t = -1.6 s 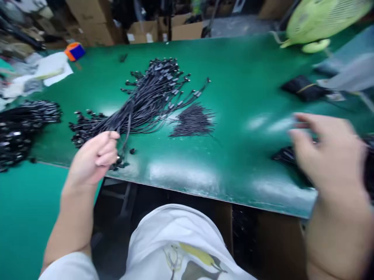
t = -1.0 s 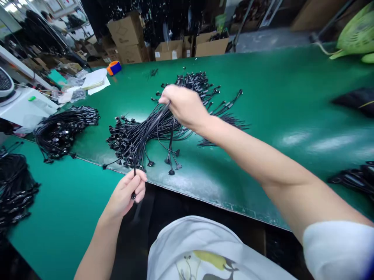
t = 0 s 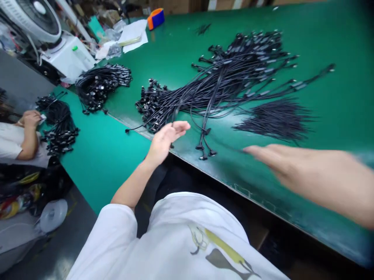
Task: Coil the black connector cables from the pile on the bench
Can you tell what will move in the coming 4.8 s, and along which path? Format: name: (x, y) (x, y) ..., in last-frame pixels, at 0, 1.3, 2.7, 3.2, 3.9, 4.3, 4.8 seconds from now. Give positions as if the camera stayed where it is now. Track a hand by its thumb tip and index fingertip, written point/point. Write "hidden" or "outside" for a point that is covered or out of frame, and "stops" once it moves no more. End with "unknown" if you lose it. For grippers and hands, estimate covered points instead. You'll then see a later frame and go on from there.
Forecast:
black connector cable: (202, 132) (202, 126) (235, 155) (249, 171) (256, 175) (253, 173) (264, 175)
left hand: (176, 124)/(185, 124) (172, 122)/(181, 123) (224, 155)/(215, 169) (236, 178)/(226, 187) (249, 177)/(240, 188) (250, 168)/(246, 186) (265, 178)/(253, 188)
right hand: (277, 157)/(250, 152) (312, 144)/(296, 137) (254, 145)/(242, 155) (314, 147)/(255, 154) (294, 142)/(259, 159) (279, 161)/(249, 179) (279, 172)/(254, 171)

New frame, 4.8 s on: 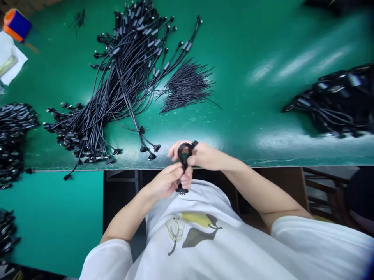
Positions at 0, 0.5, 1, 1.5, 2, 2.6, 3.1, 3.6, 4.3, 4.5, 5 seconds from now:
black connector cable: (184, 162) (166, 146) (174, 143) (177, 155) (175, 157) (167, 159) (159, 161) (164, 159) (170, 162) (167, 158) (179, 156)
black twist tie: (215, 103) (220, 104) (168, 149) hidden hidden hidden hidden hidden hidden hidden hidden
left hand: (183, 168)/(185, 175) (170, 148)/(174, 153) (171, 152)/(178, 150) (176, 157)/(171, 164) (172, 152)/(176, 162) (168, 157)/(176, 158) (172, 166)/(166, 143) (167, 166)/(177, 150) (174, 167)/(183, 157) (171, 161)/(180, 158) (162, 150)/(173, 151)
right hand: (186, 158)/(181, 158) (224, 115)/(230, 117) (178, 155)/(176, 156) (177, 161)/(177, 158) (177, 158)/(181, 159) (166, 158)/(176, 164) (166, 160)/(175, 166) (172, 149)/(170, 143) (173, 148)/(175, 152) (171, 145)/(168, 144) (186, 161)/(184, 144)

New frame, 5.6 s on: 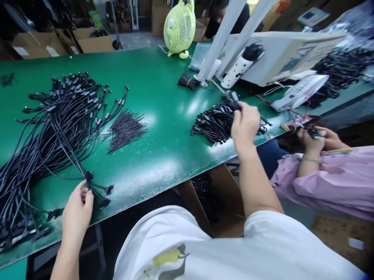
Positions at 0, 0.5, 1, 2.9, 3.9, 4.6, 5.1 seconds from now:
black connector cable: hidden (51, 184) (54, 173) outside (33, 215) (75, 214) (94, 198)
left hand: (90, 191)/(85, 182) (49, 198)/(56, 187) (51, 190)/(50, 179) outside outside (59, 227)/(80, 221) (86, 206)/(100, 215)
right hand: (228, 112)/(230, 105) (149, 147)/(141, 145) (65, 161)/(62, 166) (52, 254)/(65, 233) (124, 168)/(116, 164) (70, 212)/(77, 199) (91, 173)/(88, 184)

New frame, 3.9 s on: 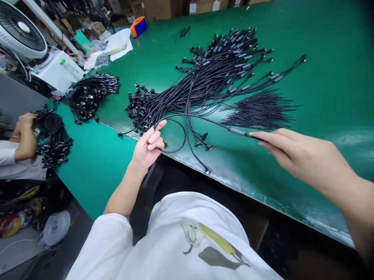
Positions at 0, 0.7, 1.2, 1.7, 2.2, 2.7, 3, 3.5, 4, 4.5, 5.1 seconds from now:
black connector cable: (182, 126) (210, 145) (228, 145) (229, 157) (232, 158) (236, 158) (249, 165) (227, 143) (235, 143) (231, 143) (227, 147)
black twist tie: hidden hidden hidden hidden hidden hidden hidden (257, 125) (235, 152) hidden hidden
left hand: (155, 128)/(162, 122) (205, 144)/(205, 152) (216, 146)/(209, 160) (226, 155)/(229, 176) (230, 154)/(227, 171) (232, 157)/(238, 171) (253, 166)/(240, 176) (231, 149)/(222, 158) (239, 148)/(238, 144) (229, 147)/(230, 143) (231, 154)/(234, 154)
right hand: (262, 144)/(252, 134) (212, 141)/(212, 137) (265, 124)/(231, 132) (265, 123)/(230, 142) (234, 138)/(233, 144) (246, 133)/(241, 136) (251, 147)/(242, 147) (267, 126)/(267, 126) (241, 153)/(234, 153) (225, 158)/(222, 155) (228, 158)/(231, 159)

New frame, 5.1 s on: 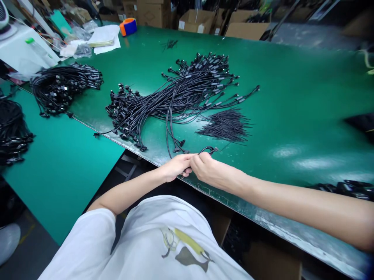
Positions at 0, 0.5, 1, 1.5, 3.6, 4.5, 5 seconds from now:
black connector cable: (200, 155) (189, 150) (200, 150) (193, 152) hidden hidden hidden
black connector cable: hidden hidden hidden hidden (170, 130) (162, 124) (193, 94)
left hand: (202, 161)/(205, 161) (192, 153)/(194, 160) (196, 167)/(197, 176) (198, 152)/(199, 150) (165, 162)/(169, 153) (139, 148)/(144, 143) (140, 157)/(146, 169)
right hand: (200, 165)/(203, 166) (194, 147)/(197, 157) (200, 152)/(202, 161) (200, 152)/(199, 157) (214, 157)/(215, 155) (191, 107)/(192, 112) unknown

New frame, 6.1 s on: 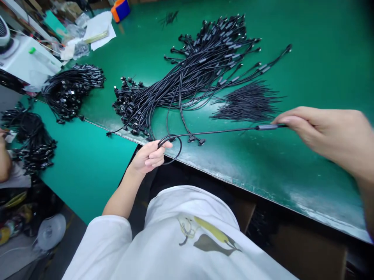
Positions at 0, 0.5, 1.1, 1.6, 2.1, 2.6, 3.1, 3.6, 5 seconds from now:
black connector cable: (178, 138) (188, 135) (207, 146) (221, 156) (226, 159) (230, 156) (235, 158) (231, 157) (218, 144)
black twist tie: (247, 128) (247, 128) (247, 128) (247, 128) (247, 128) (247, 128) (247, 128) (247, 128) (209, 149)
left hand: (160, 141)/(169, 148) (178, 135)/(184, 130) (206, 146)/(202, 156) (210, 157)/(205, 169) (226, 165)/(224, 174) (227, 155)/(225, 173) (235, 159)/(227, 170) (231, 165)/(228, 167) (212, 152)/(216, 145)
right hand: (285, 123)/(273, 124) (227, 170)/(231, 172) (225, 138)/(215, 150) (245, 132)/(216, 138) (251, 129)/(223, 140) (262, 123)/(229, 137) (275, 117)/(242, 144) (251, 134)/(235, 154) (215, 161)/(208, 156)

